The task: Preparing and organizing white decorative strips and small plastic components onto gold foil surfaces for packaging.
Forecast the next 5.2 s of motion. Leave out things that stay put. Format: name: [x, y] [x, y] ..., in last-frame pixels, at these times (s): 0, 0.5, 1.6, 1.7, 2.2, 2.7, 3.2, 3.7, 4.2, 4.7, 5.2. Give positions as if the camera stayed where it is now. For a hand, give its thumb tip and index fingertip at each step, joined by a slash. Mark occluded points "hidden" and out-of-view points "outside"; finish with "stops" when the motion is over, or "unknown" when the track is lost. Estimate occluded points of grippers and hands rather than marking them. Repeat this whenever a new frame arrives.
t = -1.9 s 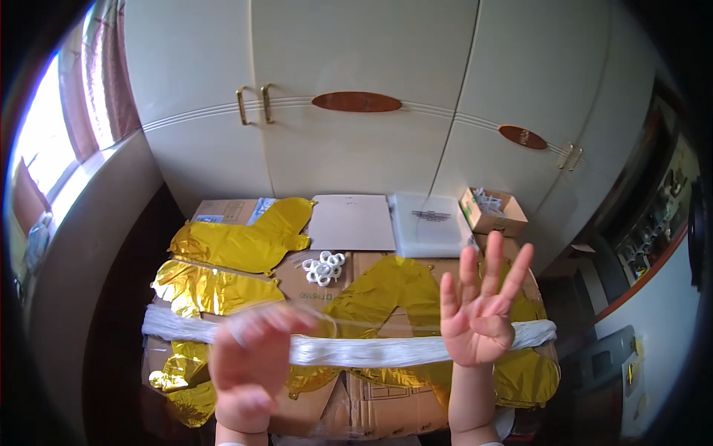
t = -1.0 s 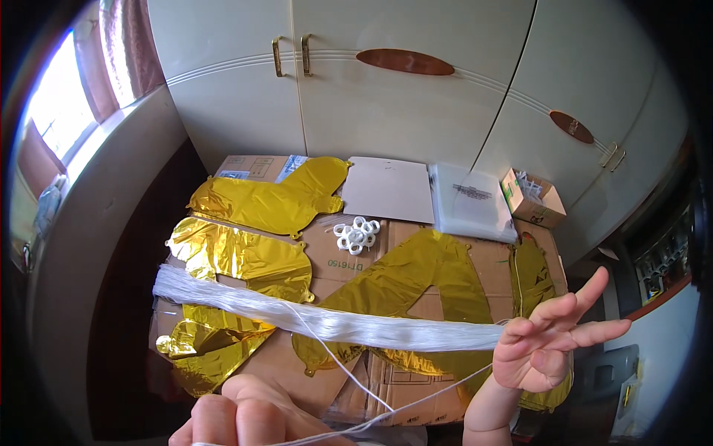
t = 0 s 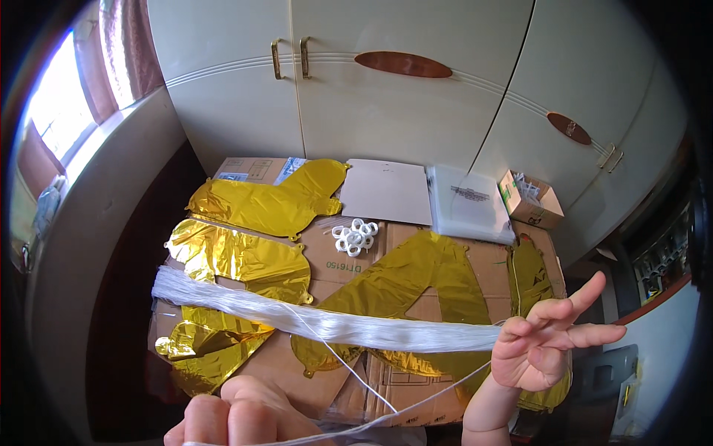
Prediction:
white string strand: [284, 442] [217, 429] [212, 399] [214, 392] [293, 257] [375, 285] [400, 247] [402, 257] [400, 310] [396, 329] [401, 262]
left hand: outside outside/[157, 425] [166, 440]/[154, 401] [169, 436]/[157, 391] [248, 375]/[291, 267] [369, 326]/[384, 292] [386, 269]/[411, 241] [398, 278]/[414, 266] [383, 294]/[385, 293] [384, 329]/[398, 344] [396, 293]/[412, 278]
right hand: [529, 352]/[627, 332] [535, 362]/[562, 404] [558, 355]/[546, 388] [554, 359]/[547, 387] [553, 339]/[542, 369] [550, 333]/[534, 357] [408, 306]/[398, 291] [408, 297]/[408, 292] [409, 326]/[409, 325] [433, 301]/[427, 300] [410, 312]/[414, 313]

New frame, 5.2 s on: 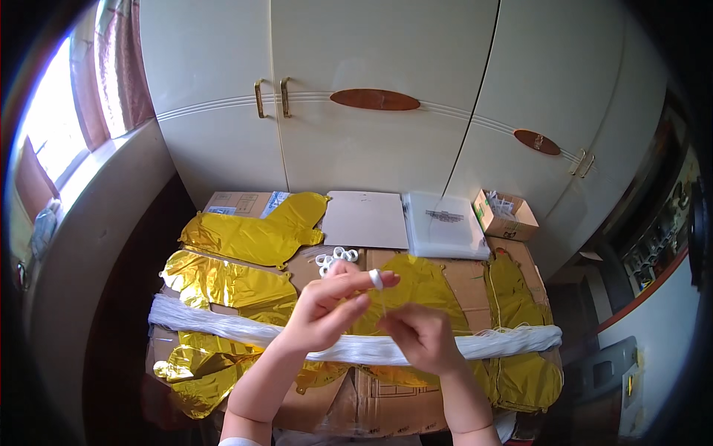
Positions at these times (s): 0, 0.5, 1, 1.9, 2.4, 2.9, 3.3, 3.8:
white string strand: [375, 279] [382, 326] [383, 286] [390, 311] [384, 292] [388, 286] [395, 284] [386, 305]
left hand: [372, 305]/[385, 292] [371, 315]/[379, 322] [367, 302]/[383, 302] [380, 310]/[387, 306] [376, 298]/[382, 292] [379, 295]/[394, 285] [384, 297]/[401, 285] [388, 321]/[393, 311]
right hand: [386, 322]/[391, 323] [398, 312]/[397, 310] [386, 315]/[387, 314] [403, 302]/[404, 299] [388, 305]/[397, 300] [393, 295]/[394, 288] [397, 298]/[392, 294] [396, 312]/[392, 296]

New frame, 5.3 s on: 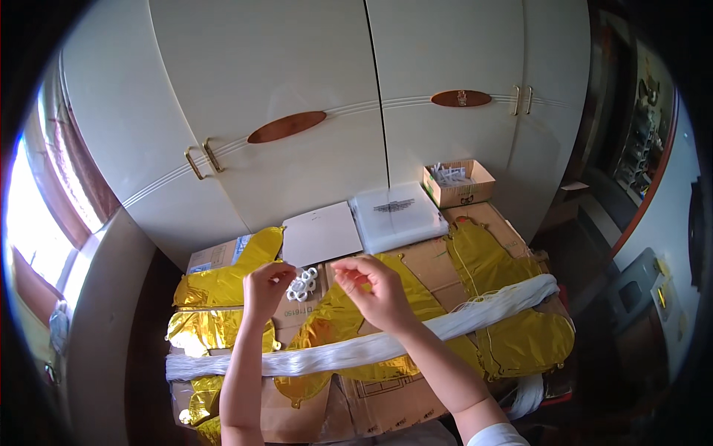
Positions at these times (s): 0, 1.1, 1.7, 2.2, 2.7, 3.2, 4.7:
white string strand: hidden hidden hidden hidden hidden [337, 346] [281, 329]
left hand: [291, 276]/[292, 272] [284, 280]/[285, 266] [300, 342]/[298, 331] [315, 352]/[314, 348] [319, 353]/[316, 349] [323, 354]/[321, 347] [284, 339]/[281, 330]
right hand: [337, 277]/[336, 268] [354, 274]/[348, 266] [331, 336]/[333, 333] [345, 339]/[343, 336] [354, 338]/[358, 337] [351, 340]/[356, 339] [341, 360]/[339, 358]

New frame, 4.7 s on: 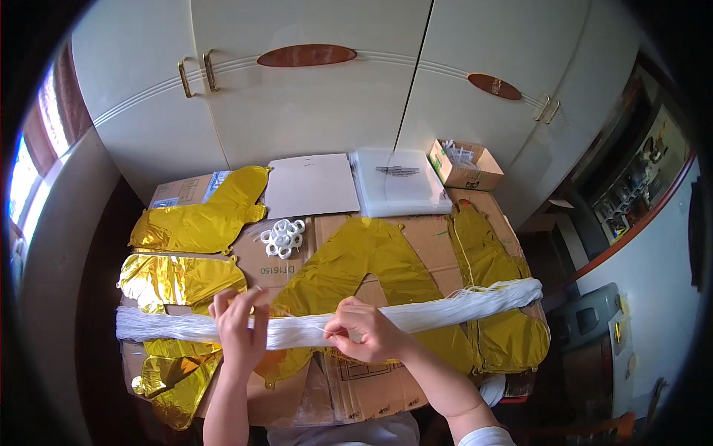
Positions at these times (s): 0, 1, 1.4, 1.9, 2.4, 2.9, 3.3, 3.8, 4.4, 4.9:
white string strand: [263, 292] [281, 319] [273, 297] [298, 343] [290, 347] [274, 331] [295, 352] outside outside outside
left hand: [263, 305]/[261, 293] [284, 319]/[284, 319] [275, 316]/[279, 307] [291, 340]/[300, 336] [280, 359]/[297, 354] [257, 348]/[279, 339] [295, 344]/[292, 359] outside outside outside
right hand: [333, 338]/[330, 335] [326, 351]/[328, 351] [317, 351]/[320, 348] [321, 355]/[319, 355] [321, 339]/[318, 338] [319, 339]/[321, 337] [323, 344]/[326, 341] outside outside outside

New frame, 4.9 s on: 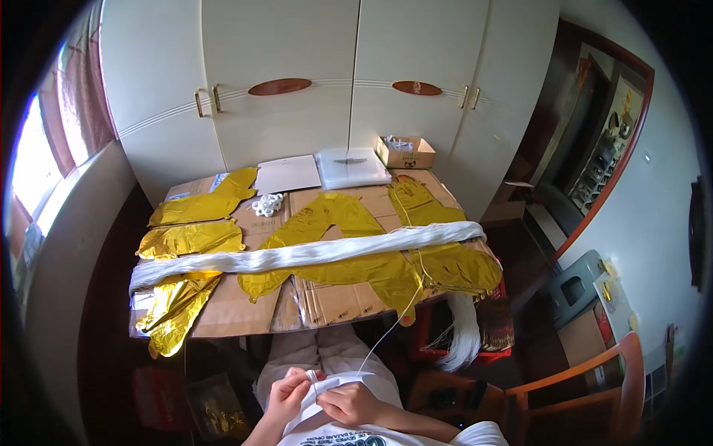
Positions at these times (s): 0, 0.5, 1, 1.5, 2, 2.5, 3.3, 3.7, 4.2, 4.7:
white string strand: [312, 377] [320, 383] [312, 369] [306, 357] [312, 369] [316, 356] [318, 362] [316, 368] [315, 367] [311, 363]
left hand: [311, 385]/[319, 381] [314, 392]/[322, 389] [307, 375]/[314, 374] [307, 366]/[311, 356] [311, 372]/[316, 374] [313, 363]/[319, 350] [318, 366]/[324, 371] [318, 372]/[323, 372] [318, 372]/[320, 370] [315, 368]/[312, 366]
right hand: [323, 404]/[322, 400] [328, 372]/[328, 369] [315, 381]/[313, 378] [312, 368]/[312, 364] [314, 364]/[314, 362] [323, 362]/[321, 358] [320, 356]/[321, 353] [323, 369]/[314, 360] [321, 366]/[317, 361] [319, 361]/[310, 352]

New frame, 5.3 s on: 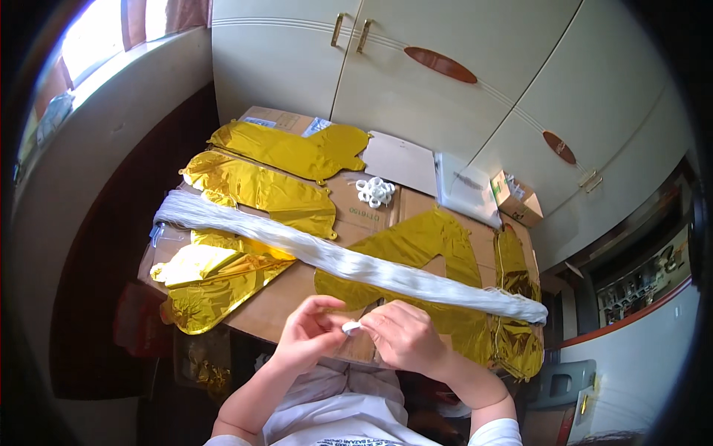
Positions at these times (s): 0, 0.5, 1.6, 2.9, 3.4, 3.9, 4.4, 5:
white string strand: [351, 327] [385, 182] [376, 185] hidden hidden hidden hidden hidden
white string strand: hidden hidden hidden [380, 248] [419, 291] [408, 383] [381, 367] [398, 362]
left hand: [342, 334]/[339, 302] [263, 324]/[267, 316] [277, 336]/[278, 330] [336, 344]/[336, 339] [359, 308]/[357, 284] [412, 409]/[400, 406] [309, 375]/[331, 377] [287, 338]/[279, 312]
right hand: [369, 328]/[367, 321] [391, 183]/[390, 184] [378, 179]/[385, 181] [384, 247]/[385, 249] [428, 295]/[430, 297] [404, 356]/[402, 357] [401, 374]/[400, 369] [478, 380]/[484, 381]

